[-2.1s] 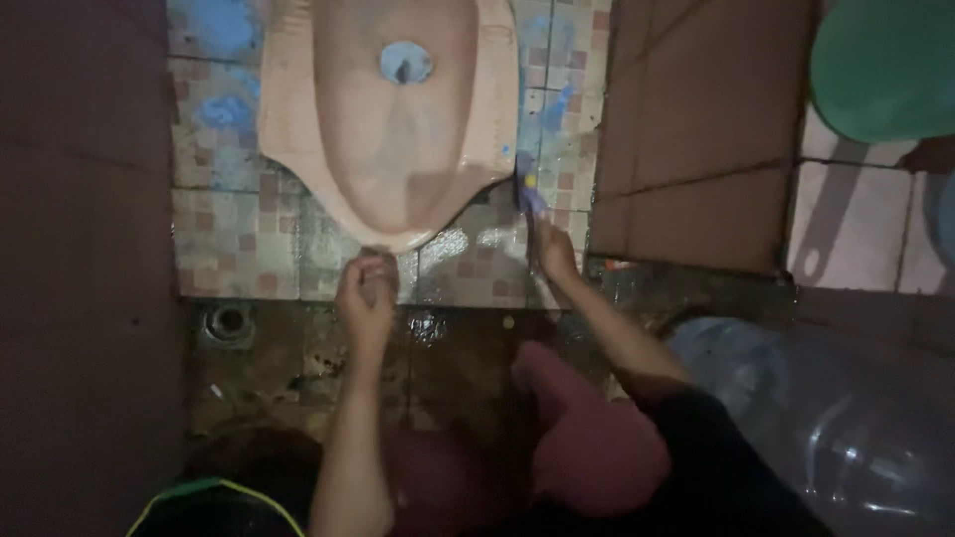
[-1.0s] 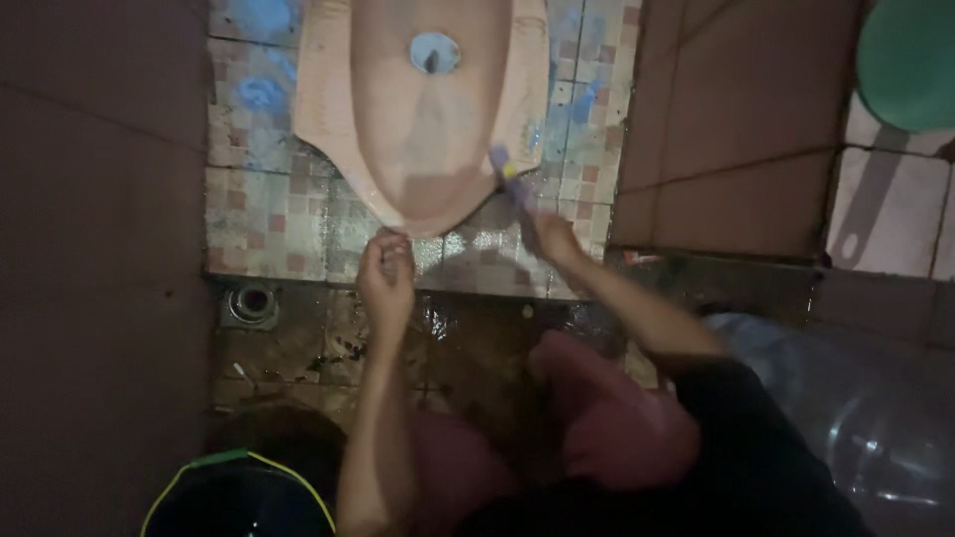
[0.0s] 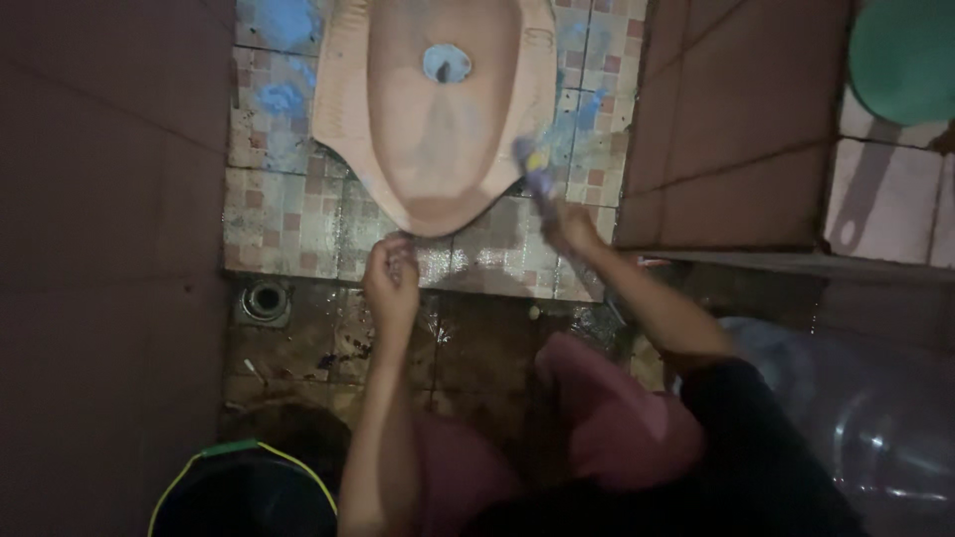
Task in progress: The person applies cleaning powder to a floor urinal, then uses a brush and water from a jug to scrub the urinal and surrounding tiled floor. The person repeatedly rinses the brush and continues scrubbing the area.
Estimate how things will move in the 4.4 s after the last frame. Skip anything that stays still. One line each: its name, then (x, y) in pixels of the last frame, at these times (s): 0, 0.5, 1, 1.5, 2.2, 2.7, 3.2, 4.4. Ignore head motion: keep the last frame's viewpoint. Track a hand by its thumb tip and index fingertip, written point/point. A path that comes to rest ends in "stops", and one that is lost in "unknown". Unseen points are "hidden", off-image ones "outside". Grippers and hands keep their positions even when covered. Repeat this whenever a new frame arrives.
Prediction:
purple scrub brush with yellow dot: (542, 182) (488, 229) (504, 205) (416, 249) (406, 237) (396, 233) (431, 239) (389, 200)
left hand: (408, 255)/(406, 239) (411, 261)/(408, 244) (370, 273)/(367, 259) (342, 290)/(342, 279) (328, 298)/(323, 288) (314, 305)/(309, 294) stops
right hand: (552, 198)/(550, 222) (518, 239)/(517, 252) (510, 239)/(507, 246) (433, 267)/(432, 266) (419, 236)/(431, 238) (408, 227)/(421, 233) (448, 230)/(457, 234) (407, 196)/(431, 209)

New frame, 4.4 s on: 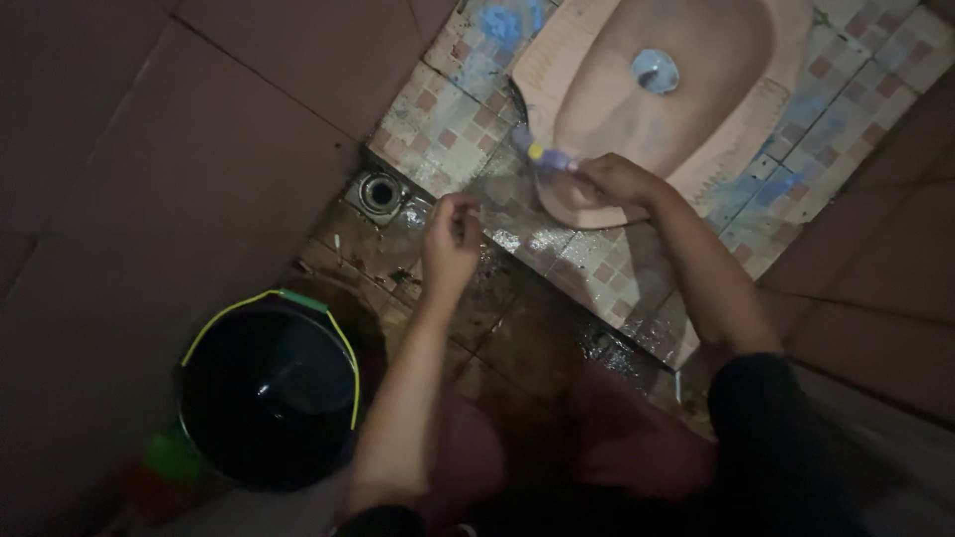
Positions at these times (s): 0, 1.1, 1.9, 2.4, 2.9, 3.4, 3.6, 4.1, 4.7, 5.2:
purple scrub brush with yellow dot: (555, 160) (490, 172) (473, 106) (455, 155) (473, 113) (475, 80) (447, 125) (407, 144) (480, 42) (438, 92)
left hand: (470, 212)/(471, 200) (382, 232)/(367, 223) (459, 204)/(456, 199) (495, 152)/(499, 158) (516, 149)/(491, 138) (484, 153)/(463, 150) (444, 157)/(424, 149) (400, 146)/(382, 145) (413, 143)/(394, 137) (411, 128)/(394, 124)
right hand: (575, 165)/(584, 189) (493, 167)/(491, 164) (476, 111)/(488, 123) (469, 169)/(465, 167) (484, 105)/(490, 128) (462, 140)/(459, 134) (443, 120)/(441, 115) (421, 137)/(419, 132) (456, 85)/(456, 83) (438, 116)/(438, 113)

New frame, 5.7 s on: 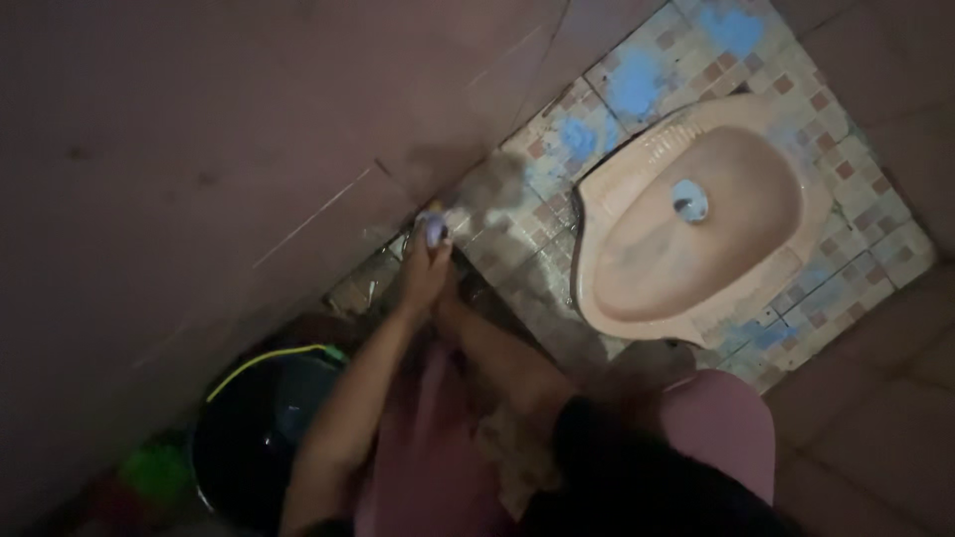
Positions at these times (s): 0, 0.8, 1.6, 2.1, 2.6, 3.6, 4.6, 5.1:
purple scrub brush with yellow dot: (434, 230) (538, 235) (556, 242) (557, 257) (577, 177) (559, 203) (618, 144) (543, 173)
left hand: (447, 241)/(427, 218) (490, 267)/(478, 242) (507, 267)/(501, 250) (514, 268)/(507, 252) (485, 265)/(488, 254) (519, 249)/(516, 230) (512, 234)/(511, 222) (507, 221)/(510, 208)
right hand: (438, 228)/(439, 221) (528, 255)/(528, 266) (556, 257)/(550, 275) (556, 269)/(552, 281) (556, 207)/(555, 211) (524, 231)/(539, 228) (576, 181)/(586, 178) (529, 209)/(538, 199)

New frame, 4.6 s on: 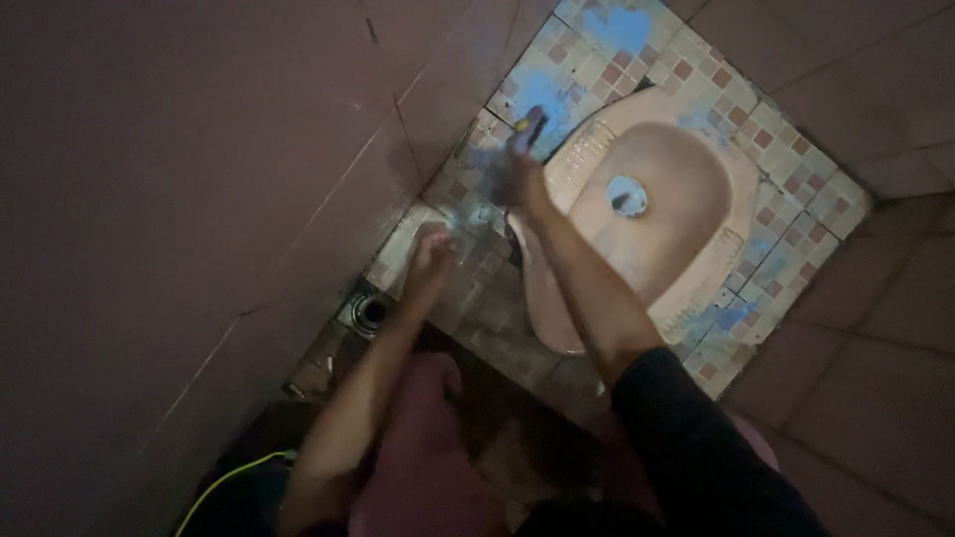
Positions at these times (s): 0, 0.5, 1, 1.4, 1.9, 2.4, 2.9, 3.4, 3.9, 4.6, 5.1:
purple scrub brush with yellow dot: (522, 140) (466, 187) (453, 181) (469, 140) (522, 83) (465, 140) (502, 94) (483, 109) (485, 112) (722, 236) (788, 255)
left hand: (450, 251)/(447, 240) (440, 241)/(440, 228) (440, 239)/(436, 226) (427, 251)/(421, 240) (423, 256)/(419, 244) (416, 240)/(430, 234) (423, 233)/(423, 222) (424, 239)/(425, 227) (445, 222)/(465, 225) (709, 260)/(708, 251) (763, 282)/(764, 281)
right hand: (497, 185)/(506, 180) (464, 223)/(470, 211) (458, 211)/(458, 200) (476, 158)/(462, 158) (521, 89)/(525, 113) (462, 164)/(468, 162) (498, 116)/(499, 117) (482, 135)/(480, 141) (479, 139)/(478, 162) outside outside

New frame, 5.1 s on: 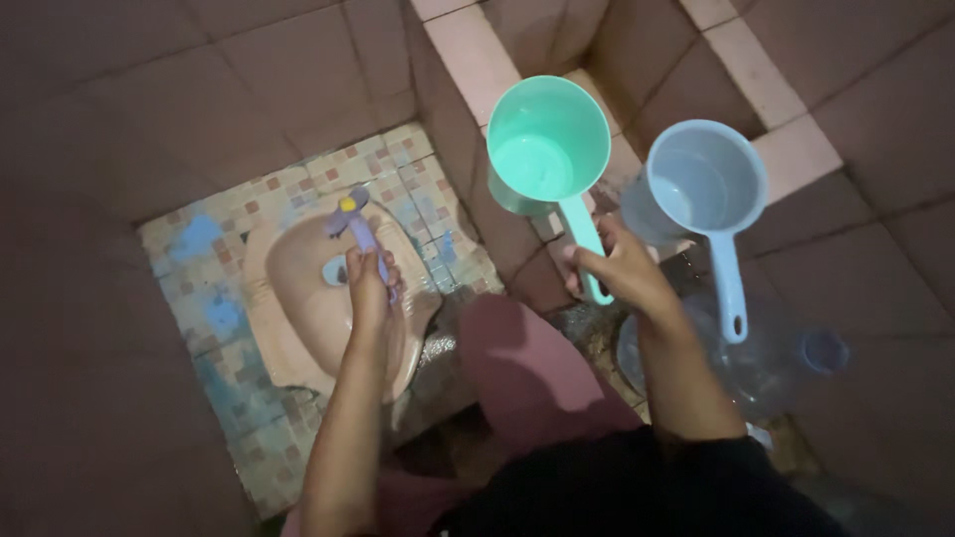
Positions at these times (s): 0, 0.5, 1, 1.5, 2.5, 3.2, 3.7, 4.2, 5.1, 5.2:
purple scrub brush with yellow dot: (361, 230) (196, 323) (211, 405) (230, 366) (294, 323) (227, 313) (258, 338) (249, 361) (237, 410) (251, 444)
green plastic water dipper: (548, 146) (349, 200) (191, 176) (336, 98) (508, 66) hidden hidden hidden hidden hidden
left hand: (373, 250)/(375, 249) (221, 338)/(226, 340) (227, 418)/(228, 414) (245, 378)/(248, 378) (306, 334)/(326, 325) (260, 449)/(261, 440) (249, 460)/(252, 450) (246, 463)/(246, 454) (253, 467)/(253, 462) (251, 468)/(253, 464)
right hand: (568, 252)/(575, 241) (396, 260)/(408, 239) (214, 218)/(230, 200) (379, 107)/(383, 110) (426, 232)/(415, 245) (240, 320)/(268, 311) (259, 355)/(282, 345) (270, 375)/(282, 369) (259, 428)/(257, 419) (274, 452)/(285, 438)

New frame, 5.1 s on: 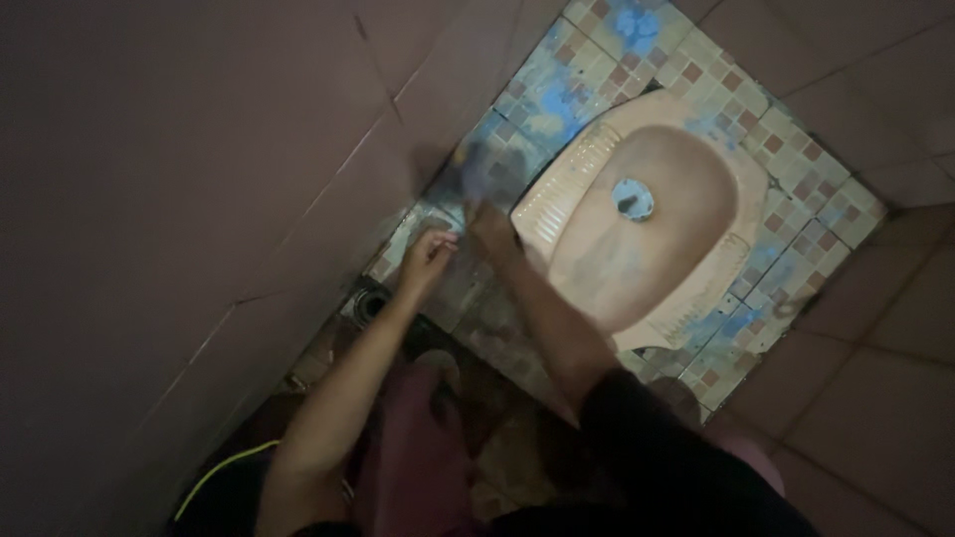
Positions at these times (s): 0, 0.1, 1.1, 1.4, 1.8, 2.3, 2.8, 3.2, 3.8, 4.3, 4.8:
purple scrub brush with yellow dot: (473, 179) (449, 211) (479, 174) (514, 221) (510, 193) (560, 218) (523, 242) (575, 210) (523, 216) (583, 132) (579, 159)
left hand: (447, 240)/(449, 236) (445, 238)/(447, 236) (442, 251)/(444, 246) (451, 249)/(453, 244) (472, 259)/(474, 253) (481, 255)/(482, 245) (515, 244)/(522, 235) (444, 251)/(448, 247) (496, 198)/(499, 190) (487, 188)/(492, 181) (489, 177)/(494, 170)
right hand: (469, 211)/(474, 202) (455, 237)/(468, 236) (486, 194)/(498, 198) (511, 226)/(523, 229) (512, 210)/(524, 207) (560, 240)/(572, 249) (536, 256)/(548, 256) (598, 226)/(608, 209) (555, 201)/(565, 191) (612, 127)/(620, 124) (609, 151)/(618, 147)

